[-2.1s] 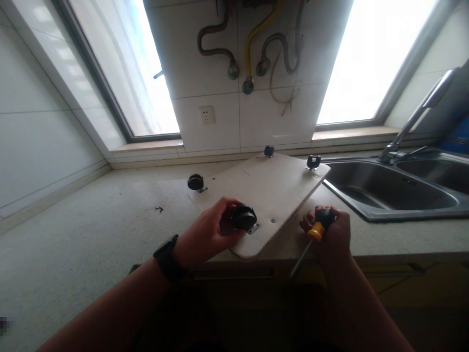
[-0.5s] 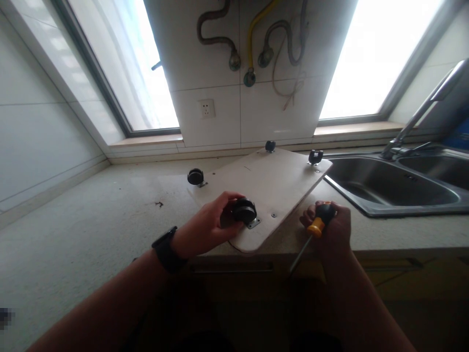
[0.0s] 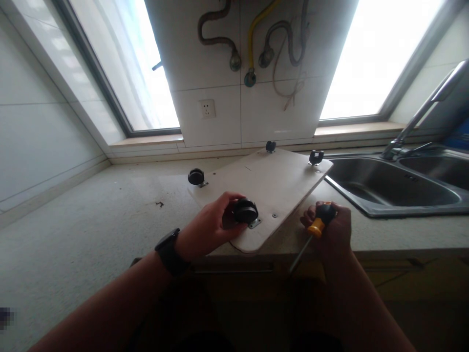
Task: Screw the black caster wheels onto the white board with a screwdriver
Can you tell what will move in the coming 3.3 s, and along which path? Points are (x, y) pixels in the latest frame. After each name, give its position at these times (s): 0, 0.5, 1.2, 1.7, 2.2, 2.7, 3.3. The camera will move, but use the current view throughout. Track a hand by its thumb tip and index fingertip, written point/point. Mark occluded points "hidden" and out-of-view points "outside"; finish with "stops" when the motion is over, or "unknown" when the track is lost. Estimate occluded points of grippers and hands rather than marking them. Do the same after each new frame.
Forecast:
left hand: (248, 228)/(245, 201) (248, 229)/(245, 201) (246, 228)/(242, 202) (248, 227)/(244, 202) (249, 227)/(243, 206) (249, 228)/(246, 206) (232, 220)/(228, 202)

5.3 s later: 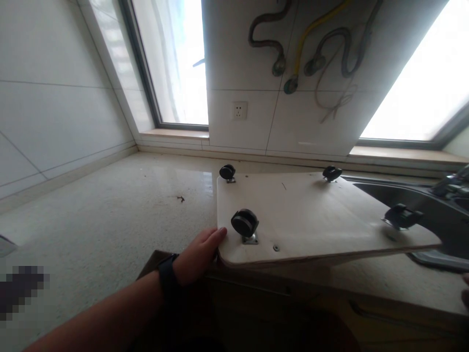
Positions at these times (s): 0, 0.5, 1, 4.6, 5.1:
orange and black screwdriver: hidden (369, 202) (368, 208) hidden (335, 267)
black caster wheel: (245, 223) (241, 213) stops
small dark screw: hidden hidden hidden (248, 252) (238, 251)
left hand: (229, 226)/(229, 247) (211, 207)/(213, 225) (176, 198)/(179, 194) (250, 260)/(247, 254) (249, 266)/(245, 241)

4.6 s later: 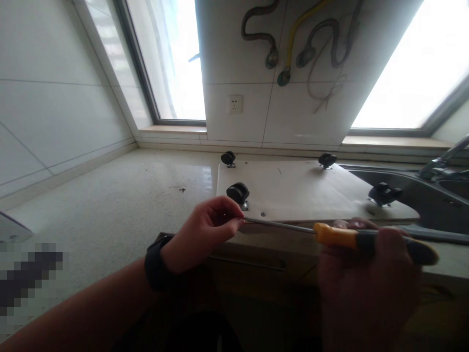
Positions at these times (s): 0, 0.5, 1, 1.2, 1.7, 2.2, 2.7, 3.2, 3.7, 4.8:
orange and black screwdriver: hidden (318, 229) (333, 187) (316, 174) (287, 171) (271, 163) (252, 158) (254, 157) (249, 157) (248, 158)
small dark screw: (243, 218) (234, 220) (254, 200) (254, 203) (245, 203) (241, 198) (240, 199) stops
left hand: (245, 223)/(242, 220) (244, 228)/(240, 209) (229, 234)/(229, 210) (229, 229)/(236, 213) (229, 225)/(237, 211) (226, 217)/(216, 208) (228, 215)/(236, 220) (227, 214)/(230, 228) (227, 214)/(232, 227) (227, 215)/(226, 231)

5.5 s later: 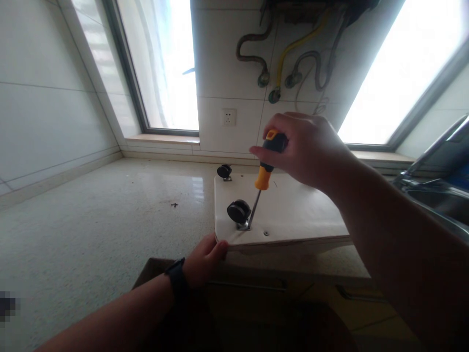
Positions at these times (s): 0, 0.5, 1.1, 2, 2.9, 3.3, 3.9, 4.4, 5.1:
right hand: (250, 152)/(259, 142) (249, 150)/(264, 146) (252, 145)/(258, 144) (250, 161)/(252, 142) (259, 149)/(248, 137) (257, 146)/(273, 149) (258, 147)/(273, 150) (249, 163)/(272, 153) (256, 162)/(269, 154)

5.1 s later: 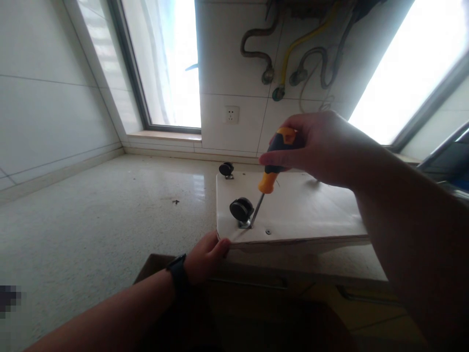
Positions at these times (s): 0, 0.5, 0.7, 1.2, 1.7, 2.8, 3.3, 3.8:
orange and black screwdriver: (267, 182) (265, 181) (268, 180) (263, 181) (266, 182) (324, 189) (318, 204) (319, 209)
left hand: (232, 236)/(226, 251) (232, 236)/(227, 251) (232, 236)/(226, 252) (232, 236)/(227, 252) (232, 236)/(226, 254) (217, 242)/(213, 231) (173, 203)/(175, 198) (176, 202)/(176, 203)
right hand: (261, 159)/(274, 151) (266, 160)/(258, 136) (261, 160)/(269, 140) (264, 154)/(258, 133) (257, 152)/(265, 139) (343, 177)/(359, 176) (327, 209)/(333, 197) (339, 196)/(343, 195)

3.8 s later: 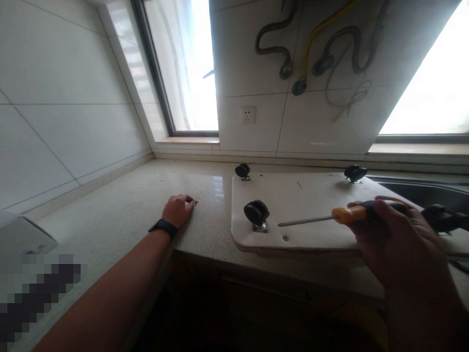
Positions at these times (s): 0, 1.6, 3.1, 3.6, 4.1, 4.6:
orange and black screwdriver: (347, 215) hidden (384, 285) (378, 230) (329, 194) (315, 189)
small dark screw: (195, 202) (243, 240) (259, 261) (271, 226) (269, 222) (268, 221)
left hand: (195, 202)/(195, 204) (241, 243)/(244, 223) (256, 266)/(270, 248) (243, 237)/(244, 213) (243, 237)/(250, 211) (230, 226)/(230, 212)

